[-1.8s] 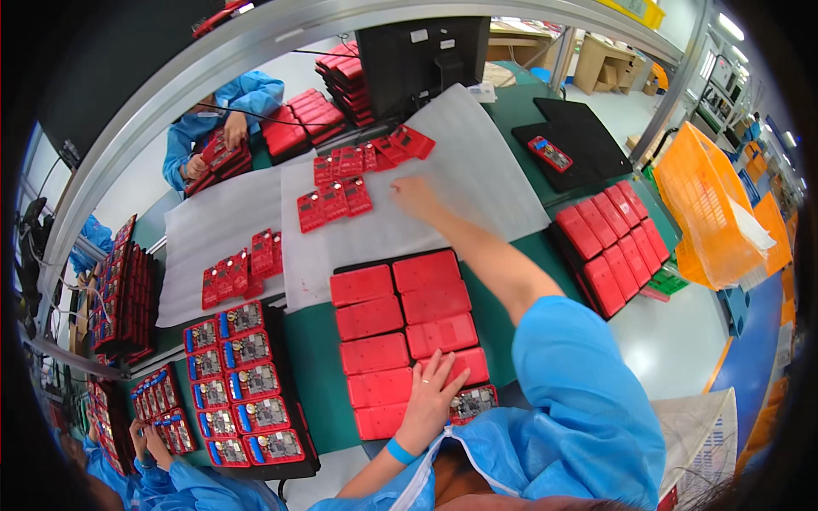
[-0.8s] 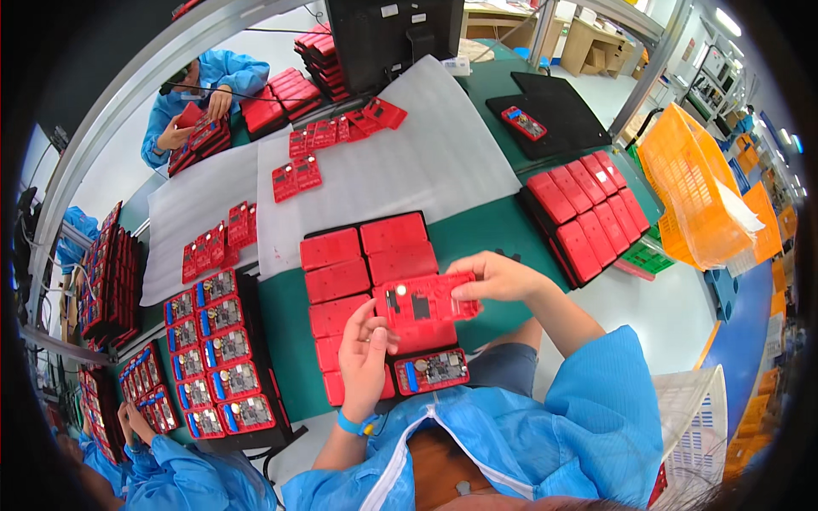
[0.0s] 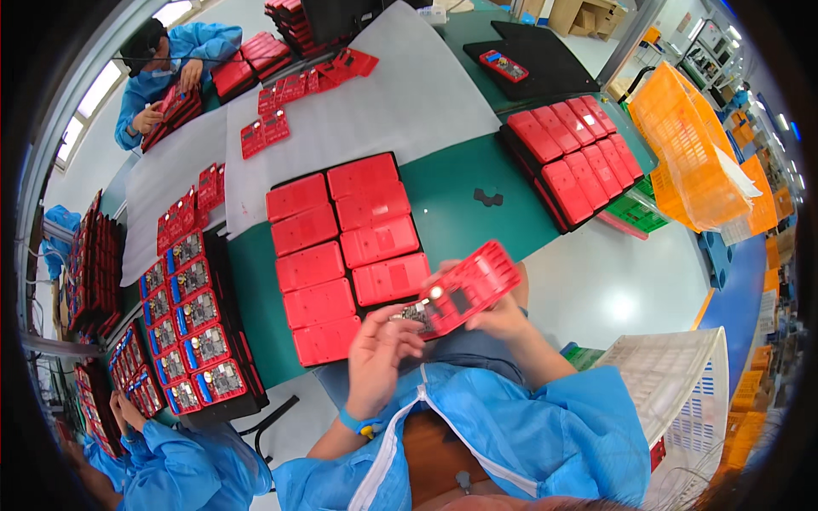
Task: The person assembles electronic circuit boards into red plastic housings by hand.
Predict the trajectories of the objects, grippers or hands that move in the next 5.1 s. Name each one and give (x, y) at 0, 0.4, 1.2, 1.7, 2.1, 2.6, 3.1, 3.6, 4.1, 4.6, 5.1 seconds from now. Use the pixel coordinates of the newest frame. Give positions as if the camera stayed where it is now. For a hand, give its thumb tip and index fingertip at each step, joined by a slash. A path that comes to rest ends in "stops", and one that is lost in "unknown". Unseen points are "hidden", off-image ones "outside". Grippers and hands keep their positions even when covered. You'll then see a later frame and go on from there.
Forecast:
red plastic back cover: (467, 289) (448, 307) (439, 304) (431, 304) (429, 301) (428, 301) (428, 301) (428, 300) (429, 293) (416, 310) (435, 295)
left hand: (390, 323)/(400, 305) (378, 365)/(376, 356) (400, 357)/(395, 333) (398, 359)/(391, 336) (390, 349)/(387, 331) (390, 339)/(389, 329) (391, 338)/(390, 332) (394, 345)/(388, 332) (392, 356)/(384, 334) (376, 368)/(373, 358) (390, 353)/(380, 326)
right hand: (465, 329)/(443, 259) (460, 342)/(458, 273) (451, 337)/(448, 284) (441, 339)/(439, 288) (438, 340)/(439, 287) (437, 338)/(437, 286) (435, 339)/(435, 288) (434, 337)/(434, 287) (438, 331)/(436, 284) (435, 342)/(421, 305) (449, 328)/(445, 284)

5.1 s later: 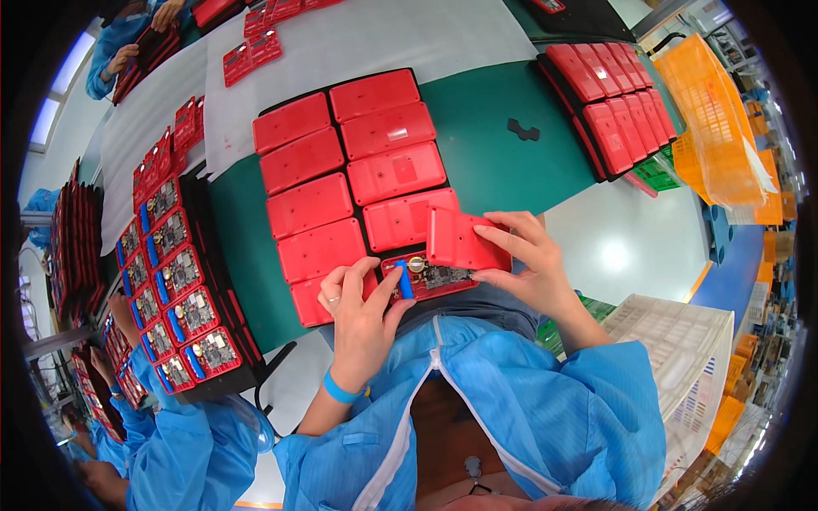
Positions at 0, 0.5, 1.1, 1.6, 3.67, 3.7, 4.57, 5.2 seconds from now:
red plastic back cover: (468, 241) (474, 240) (474, 241) hidden (469, 250) (469, 250) (469, 252) (434, 277)
left hand: (407, 306)/(396, 274) (398, 309)/(393, 267) (400, 308)/(396, 264) (403, 305)/(396, 262) (402, 303)/(396, 257) (402, 303)/(396, 258) (401, 320)/(389, 290) (368, 322)/(366, 307)

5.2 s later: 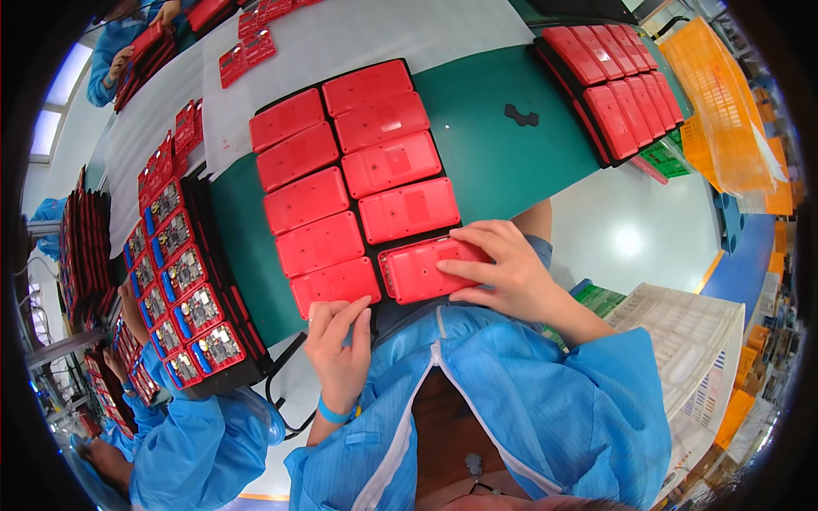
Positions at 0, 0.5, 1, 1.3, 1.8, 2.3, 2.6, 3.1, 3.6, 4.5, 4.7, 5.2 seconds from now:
red plastic back cover: (432, 268) (429, 264) (436, 262) (433, 263) (427, 257) (420, 246) (420, 247) (444, 268) (422, 255) (443, 279) (433, 259) (428, 245)
red housing with circuit board: hidden hidden hidden hidden hidden (422, 258) (421, 259) (422, 261) (423, 263) (432, 271) (433, 272) (428, 254)
left hand: (367, 315)/(365, 300) (392, 312)/(393, 291) (398, 306)/(398, 286) (404, 302)/(399, 284) (397, 289)/(396, 263) (393, 271)/(390, 247) (394, 274)/(391, 249) (404, 303)/(414, 288) (398, 274)/(392, 251) (422, 299)/(407, 256) (428, 288)/(424, 260) (413, 268)/(414, 244)
right hand: (459, 298)/(445, 265) (450, 292)/(433, 265) (460, 291)/(438, 263) (466, 284)/(446, 254) (463, 278)/(452, 244) (452, 260)/(450, 236) (455, 265)/(453, 239) (464, 242)/(450, 245) (447, 263)/(443, 238) (461, 235)/(445, 230) (460, 228)/(446, 233) (458, 252)/(452, 230)

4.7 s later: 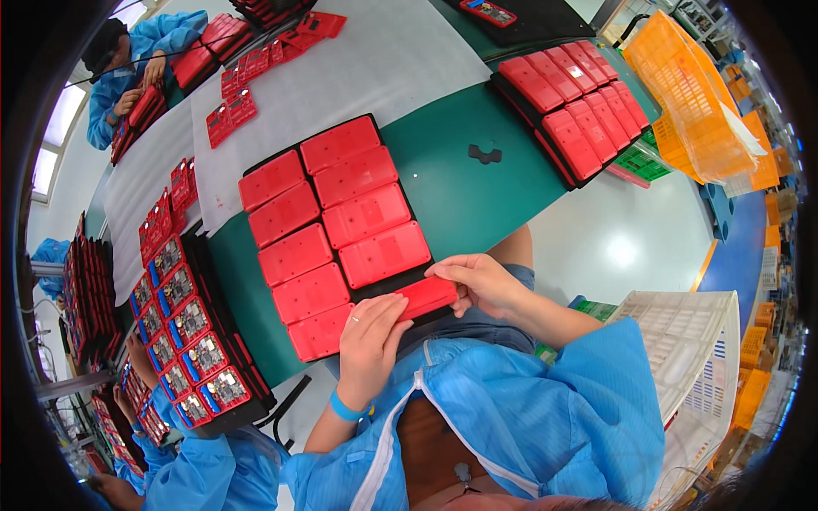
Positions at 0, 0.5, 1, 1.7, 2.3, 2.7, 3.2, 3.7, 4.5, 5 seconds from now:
red plastic back cover: (414, 299) (407, 286) (403, 285) (401, 286) (405, 287) (403, 290) (404, 292) (403, 290) (401, 294) (408, 287)
red housing with circuit board: (417, 310) (409, 294) (407, 292) (404, 293) (408, 295) (406, 298) (407, 299) (406, 298) (404, 303) (411, 297)
black flat pry tool: (484, 155) (484, 155) (484, 156) (487, 245) (440, 288) hidden hidden hidden hidden (469, 264)
left hand: (411, 326)/(404, 300) (395, 309)/(394, 288) (422, 295)/(417, 277) (422, 295)/(416, 279) (425, 296)/(416, 277) (428, 297)/(417, 278) (429, 297)/(416, 278) (416, 301)/(400, 286) stops
right hand: (437, 267)/(426, 273) (437, 290)/(428, 270) (487, 176)/(490, 160) (494, 260)/(494, 240) (454, 296)/(447, 282) (450, 295)/(438, 272) (450, 296)/(434, 273) (433, 295)/(428, 277) (424, 301)/(419, 287) (477, 256)/(470, 247)

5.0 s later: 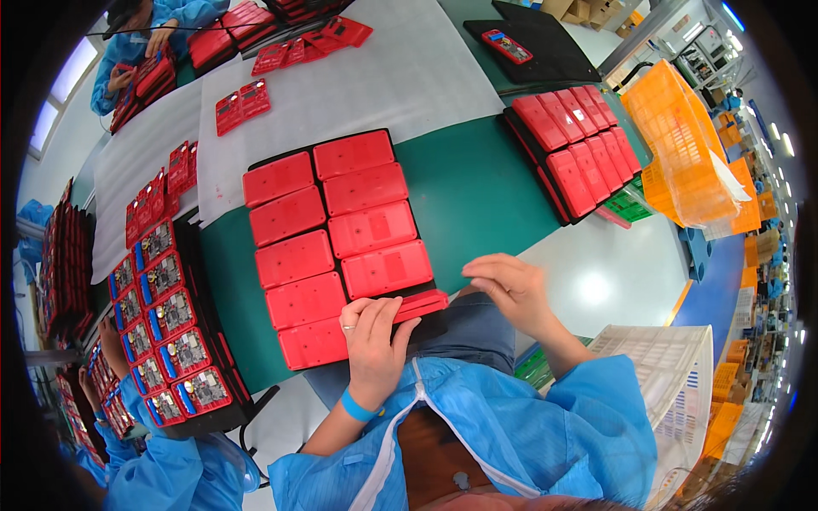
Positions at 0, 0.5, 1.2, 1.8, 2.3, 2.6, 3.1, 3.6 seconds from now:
red housing with circuit board: (408, 314) (407, 315) (407, 315) (405, 318) (401, 323) (405, 332) (407, 336) hidden
black flat pry tool: (470, 286) hidden hidden hidden (452, 293) (454, 300) hidden hidden
right hand: (476, 279)/(470, 270) (449, 305)/(444, 292) (436, 313)/(433, 289) (440, 315)/(436, 289) (446, 319)/(440, 294) (450, 327)/(445, 307) (455, 327)/(448, 312) (447, 327)/(439, 316)

